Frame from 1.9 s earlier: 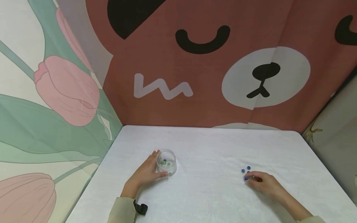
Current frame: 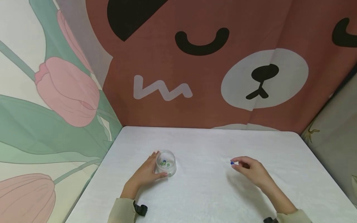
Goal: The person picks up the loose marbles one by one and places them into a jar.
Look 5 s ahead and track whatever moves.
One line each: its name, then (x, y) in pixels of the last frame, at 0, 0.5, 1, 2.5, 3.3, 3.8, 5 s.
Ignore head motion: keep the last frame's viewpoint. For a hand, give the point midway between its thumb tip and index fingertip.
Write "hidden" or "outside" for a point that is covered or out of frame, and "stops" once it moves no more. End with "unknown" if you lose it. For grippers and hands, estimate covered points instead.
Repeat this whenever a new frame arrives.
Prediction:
blue glass marble: (232, 163) (225, 161) (216, 159) (190, 157) (178, 155) (172, 156) (168, 158)
right hand: (233, 163) (226, 161) (217, 159) (191, 159) (179, 157) (172, 158) (169, 160)

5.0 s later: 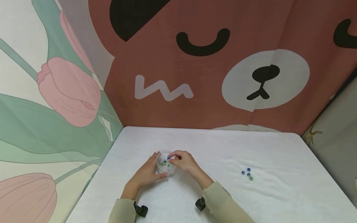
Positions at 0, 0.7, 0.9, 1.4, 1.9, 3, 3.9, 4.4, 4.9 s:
right hand: (169, 160) (169, 159) (169, 159) (171, 159) (180, 157) (202, 158) (219, 161) (234, 161) (245, 160)

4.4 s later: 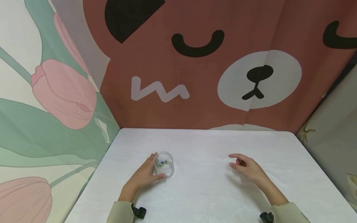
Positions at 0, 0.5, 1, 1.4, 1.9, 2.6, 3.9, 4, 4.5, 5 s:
blue glass marble: (245, 168) (245, 168) (245, 168) (245, 168) (245, 168) (245, 168) (246, 167) (245, 167) (245, 163) (243, 161)
right hand: (231, 160) (241, 159) (247, 162) (248, 164) (246, 166) (246, 167) (247, 167) (248, 166) (247, 164) (244, 162)

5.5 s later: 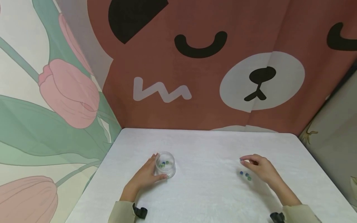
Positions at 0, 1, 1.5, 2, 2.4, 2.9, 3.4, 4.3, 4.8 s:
blue glass marble: (242, 160) (229, 159) (223, 159) (217, 159) (211, 160) (207, 160) (199, 160) (185, 161) (178, 160)
right hand: (242, 161) (230, 159) (225, 159) (218, 160) (213, 162) (208, 162) (200, 162) (186, 163) (178, 162)

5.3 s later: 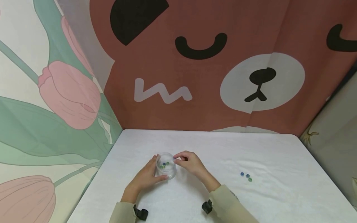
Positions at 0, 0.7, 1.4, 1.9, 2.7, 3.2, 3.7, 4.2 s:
blue glass marble: (174, 159) (170, 160) (168, 160) (167, 165) stops
right hand: (175, 160) (170, 161) (169, 161) (169, 161) (173, 158) (178, 156) (182, 157) (186, 157)

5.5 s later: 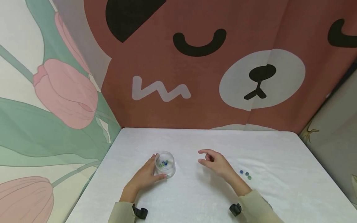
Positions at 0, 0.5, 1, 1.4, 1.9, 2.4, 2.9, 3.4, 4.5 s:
right hand: (200, 157) (207, 159) (216, 160) (219, 162) (226, 163) (231, 164) (240, 164) (248, 164) (252, 172)

